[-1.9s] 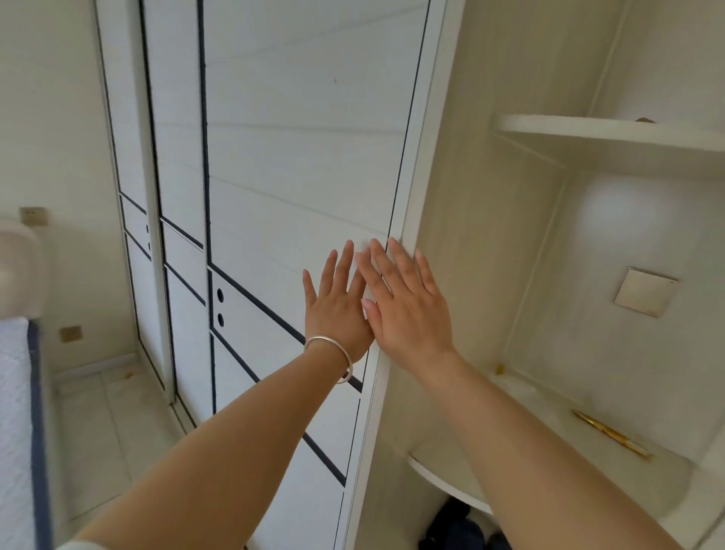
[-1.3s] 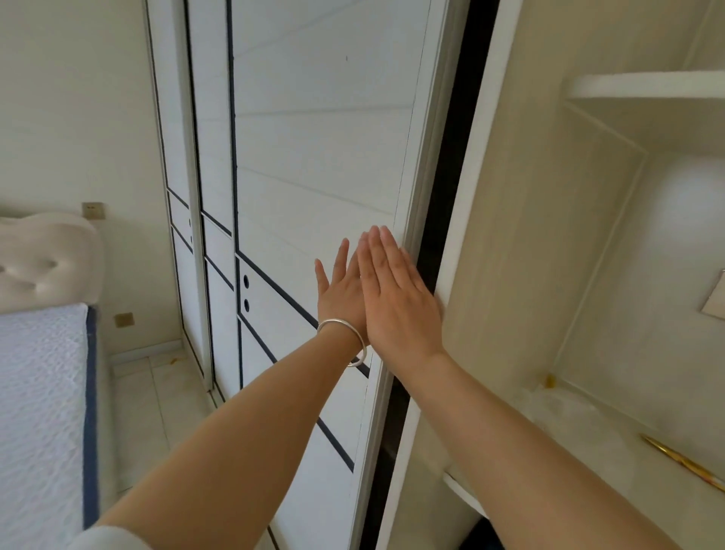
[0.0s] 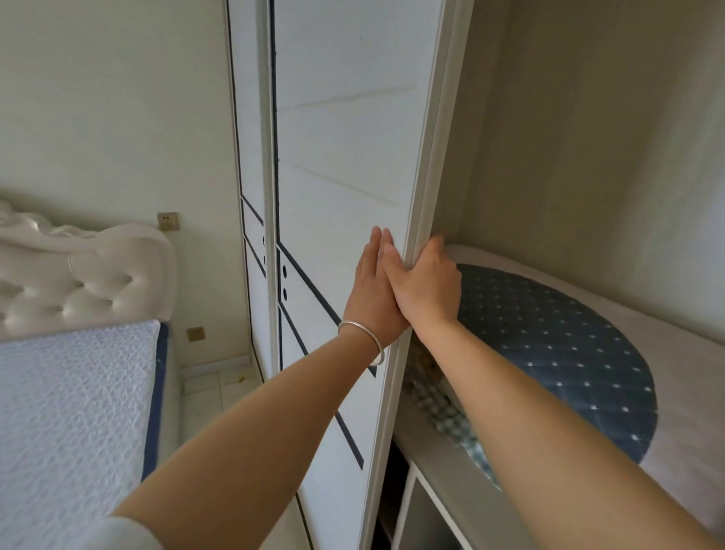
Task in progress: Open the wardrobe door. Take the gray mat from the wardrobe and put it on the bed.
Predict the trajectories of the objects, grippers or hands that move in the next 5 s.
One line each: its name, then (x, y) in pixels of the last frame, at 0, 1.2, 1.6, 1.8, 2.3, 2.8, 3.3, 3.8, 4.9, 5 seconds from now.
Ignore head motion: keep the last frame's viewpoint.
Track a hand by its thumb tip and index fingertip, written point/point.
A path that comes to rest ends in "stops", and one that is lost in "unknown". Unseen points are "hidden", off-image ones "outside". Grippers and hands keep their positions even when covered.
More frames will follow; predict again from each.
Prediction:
white sliding wardrobe door with black trim: (334, 227) (306, 218) (351, 334) stops
gray quilted mat: (578, 352) (578, 352) (578, 352) (578, 352) (548, 360) (547, 349) (566, 289) (630, 282) (48, 342) (58, 334)
left hand: (422, 285)/(393, 231) (372, 247)/(339, 208) (485, 281)/(469, 247) (494, 301)/(463, 289) (484, 318)/(430, 340) (487, 308)/(451, 344) (499, 255)/(452, 264) (563, 232)/(474, 213) outside outside
right hand: (386, 237)/(415, 249) (338, 213)/(368, 223) (483, 239)/(483, 256) (515, 272)/(515, 273) (536, 291)/(559, 285) (547, 284)/(572, 300) (644, 210)/(662, 238) outside (232, 265)/(260, 280) (203, 248)/(233, 264)

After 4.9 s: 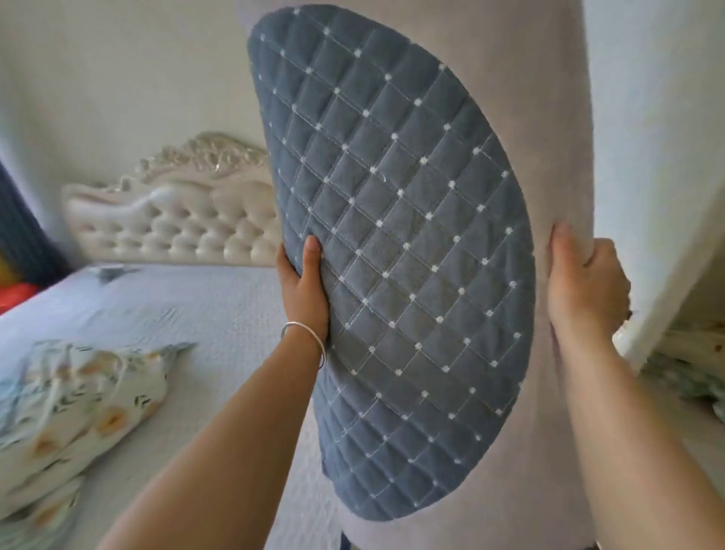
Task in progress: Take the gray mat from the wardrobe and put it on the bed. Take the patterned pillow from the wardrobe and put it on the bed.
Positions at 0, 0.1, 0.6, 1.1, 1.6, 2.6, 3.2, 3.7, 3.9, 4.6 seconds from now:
gray quilted mat: (431, 266) (403, 263) (366, 220) (321, 217) (286, 238) (275, 272) (269, 272) (269, 272) hidden hidden
left hand: (315, 237)/(294, 231) (307, 236)/(289, 237) (303, 218)/(290, 236) (275, 218)/(265, 238) (264, 240)/(253, 261) (248, 268)/(238, 291) (264, 273)/(255, 282) (262, 288)/(251, 297) (277, 318)/(265, 330) outside
right hand: (569, 219)/(574, 242) (507, 202)/(518, 224) (393, 173)/(404, 185) (331, 189)/(338, 185) (293, 220)/(295, 218) (271, 259)/(273, 252) (270, 259)/(266, 261) (257, 279)/(249, 285) (263, 314)/(253, 323) outside

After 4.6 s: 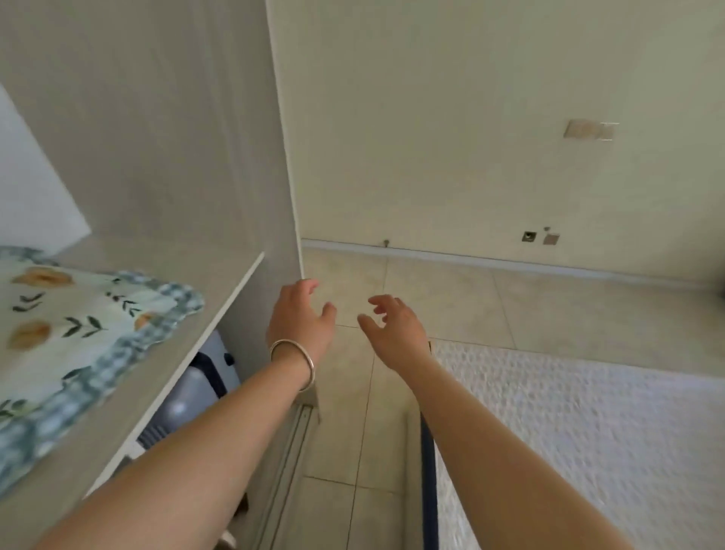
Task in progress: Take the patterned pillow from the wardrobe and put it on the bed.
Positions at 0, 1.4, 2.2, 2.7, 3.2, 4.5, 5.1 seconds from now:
floral pillow with checked ruffle: (51, 335) (51, 335) outside (94, 210) (292, 150) hidden hidden
left hand: (329, 300)/(318, 281) outside outside outside (207, 242)/(150, 286) unknown
right hand: (359, 312)/(367, 297) outside outside outside (137, 173)/(93, 197) unknown

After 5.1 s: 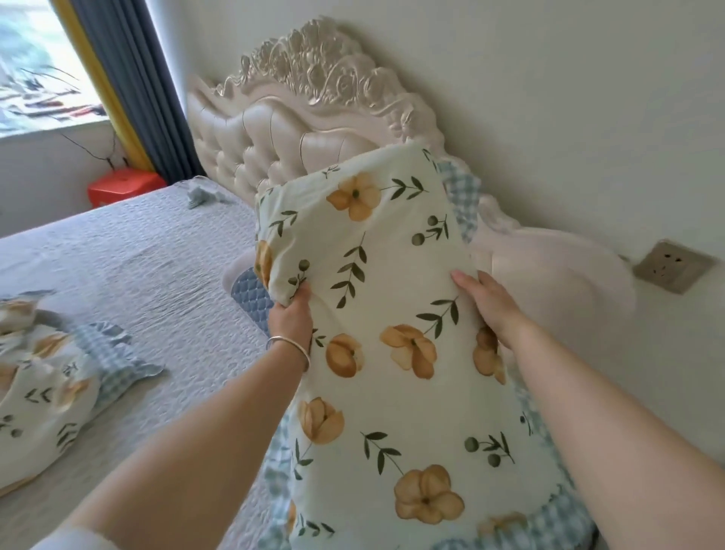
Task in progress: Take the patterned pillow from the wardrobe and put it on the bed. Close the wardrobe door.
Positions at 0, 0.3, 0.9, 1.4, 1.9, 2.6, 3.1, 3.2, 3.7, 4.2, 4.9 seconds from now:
floral pillow with checked ruffle: (397, 352) (374, 323) (343, 293) (340, 297) (326, 298) (326, 298) (326, 298) (326, 298) (326, 298) hidden hidden
left hand: (305, 281)/(302, 289) (301, 277)/(297, 290) (302, 262)/(279, 287) (314, 286)/(276, 298) (321, 273)/(320, 269) (389, 395)/(399, 385) outside outside unknown
right hand: (450, 269)/(452, 275) (407, 245)/(402, 272) (344, 255)/(354, 250) (350, 258)/(360, 252) (349, 283)/(353, 283) (421, 390)/(419, 381) outside outside unknown

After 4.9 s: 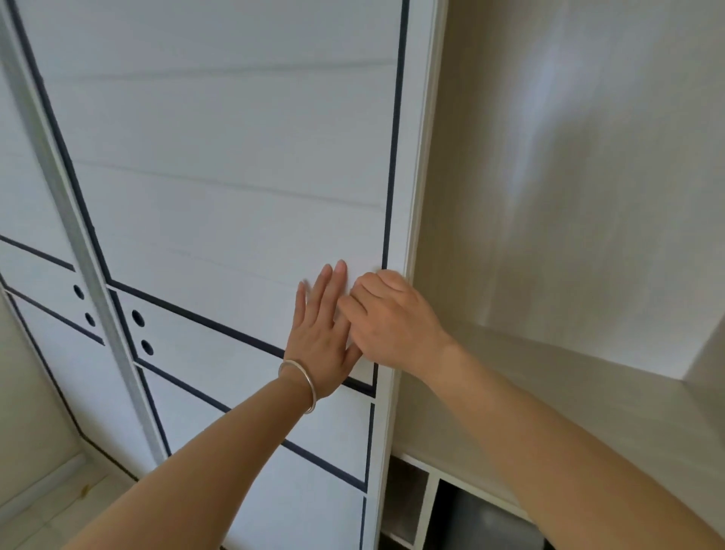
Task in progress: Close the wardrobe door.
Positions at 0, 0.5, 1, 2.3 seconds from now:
white sliding wardrobe door with black trim: (238, 227) (304, 257) (442, 283) (714, 320)
left hand: (366, 324)/(352, 272) (487, 371)/(477, 303) (708, 440)/outside outside
right hand: (357, 301)/(352, 306) (481, 334)/(475, 339) (704, 417)/(690, 388) outside

